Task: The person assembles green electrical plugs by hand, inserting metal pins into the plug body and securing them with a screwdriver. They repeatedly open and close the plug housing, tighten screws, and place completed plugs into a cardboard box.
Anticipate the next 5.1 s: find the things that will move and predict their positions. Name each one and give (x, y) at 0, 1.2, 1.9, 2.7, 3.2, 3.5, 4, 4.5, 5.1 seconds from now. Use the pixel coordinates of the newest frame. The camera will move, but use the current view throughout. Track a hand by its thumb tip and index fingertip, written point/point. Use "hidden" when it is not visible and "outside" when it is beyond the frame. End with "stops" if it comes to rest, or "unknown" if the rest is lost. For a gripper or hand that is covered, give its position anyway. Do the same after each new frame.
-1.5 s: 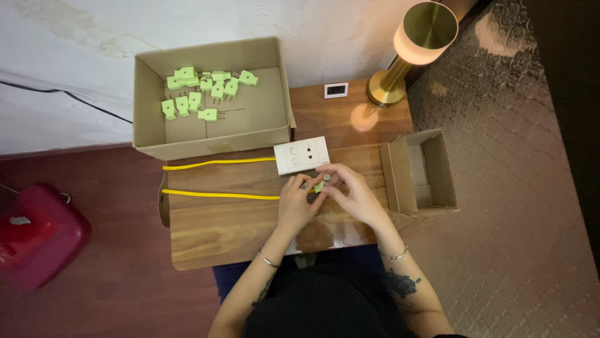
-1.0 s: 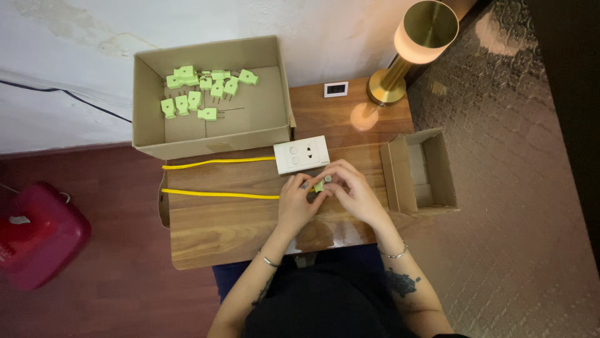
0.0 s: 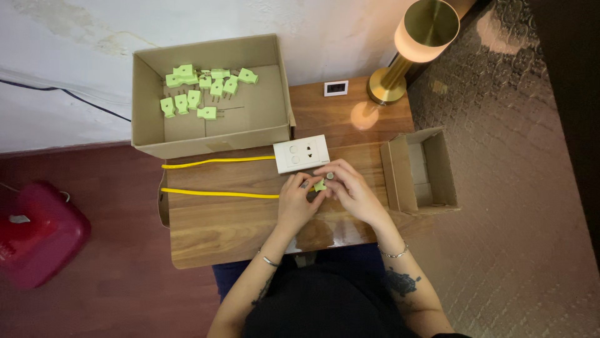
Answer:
right hand: (328, 181)/(316, 173) (320, 188)/(320, 177) (320, 192)/(320, 173) (318, 192)/(320, 173) (323, 188)/(321, 181) (329, 180)/(318, 171) (321, 187)/(324, 178) (328, 184)/(322, 168) (332, 183)/(332, 173)

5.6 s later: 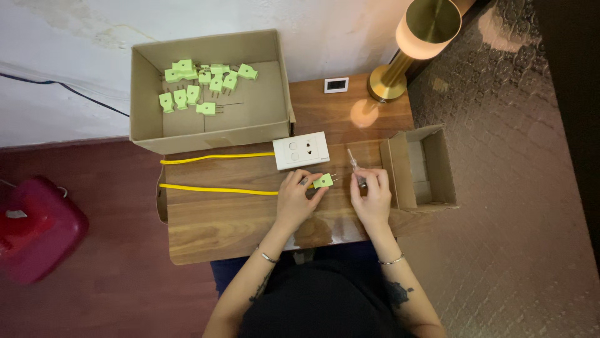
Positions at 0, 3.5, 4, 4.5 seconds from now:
right hand: (355, 176)/(357, 174) (326, 185)/(324, 176) (325, 181)/(323, 174) (330, 188)/(327, 180)

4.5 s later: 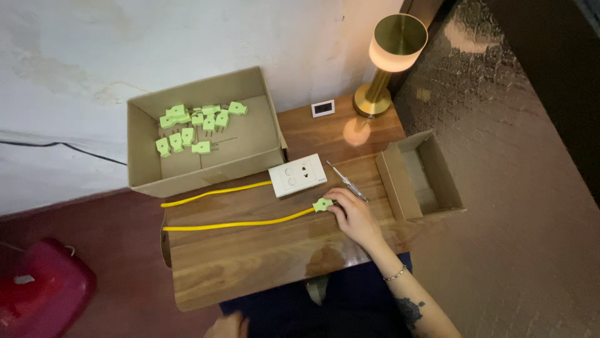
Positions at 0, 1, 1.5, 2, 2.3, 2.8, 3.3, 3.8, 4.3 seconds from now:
green plug cover: (322, 204) (323, 204) (324, 210) (323, 210) (324, 210) (324, 210) (330, 198) (329, 193) (327, 194)
left hand: (256, 312)/(249, 320) (319, 211)/(315, 203) (318, 219)/(314, 210) (308, 219)/(309, 214) stops
right hand: (328, 207)/(324, 199) (327, 209)/(324, 198) (323, 216)/(324, 203) (325, 216)/(325, 203) (326, 216)/(324, 203) (326, 216)/(323, 204) (333, 205)/(332, 191) (336, 198)/(331, 190) (336, 197)/(326, 190)

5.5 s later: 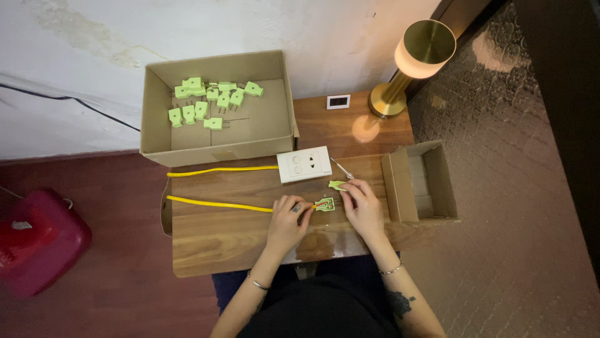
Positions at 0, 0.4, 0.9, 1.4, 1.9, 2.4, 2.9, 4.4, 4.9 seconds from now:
right hand: (342, 193)/(339, 188) (343, 195)/(339, 192) (341, 203)/(340, 201) (342, 201)/(341, 200) (347, 197)/(347, 195) (339, 208)/(338, 204) (339, 211)/(338, 207) (331, 211)/(331, 198) (332, 212)/(332, 199)

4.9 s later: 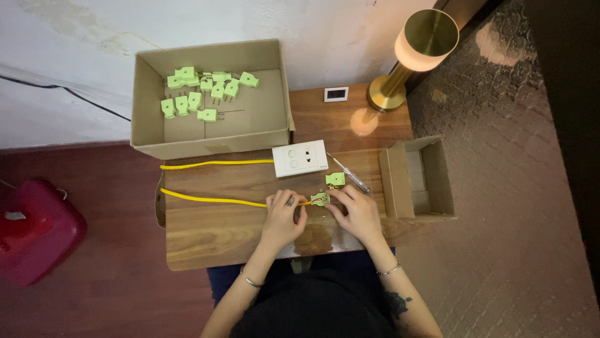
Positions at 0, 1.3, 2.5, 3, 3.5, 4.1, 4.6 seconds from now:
brass plug pin: hidden hidden (334, 190) (333, 192) (330, 201) stops
left hand: (302, 210)/(305, 204) (293, 188)/(297, 184) (318, 207)/(317, 195) stops
right hand: (327, 207)/(327, 194) (326, 206)/(327, 194) (343, 194)/(342, 191) (340, 197)/(339, 195) (334, 203)/(333, 202) (340, 195)/(339, 192) (342, 191)/(341, 188)

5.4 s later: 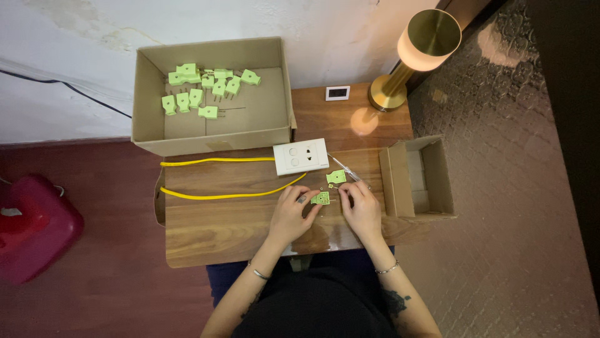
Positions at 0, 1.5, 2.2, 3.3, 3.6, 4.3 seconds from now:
green plug cover: (336, 177) (336, 177) (334, 177) (330, 179) (331, 178) (330, 188)
right hand: (341, 192)/(339, 190) (329, 204)/(328, 197) (342, 188)/(334, 179) (335, 180)/(333, 173) (333, 186)/(334, 174) (331, 198)/(332, 182)

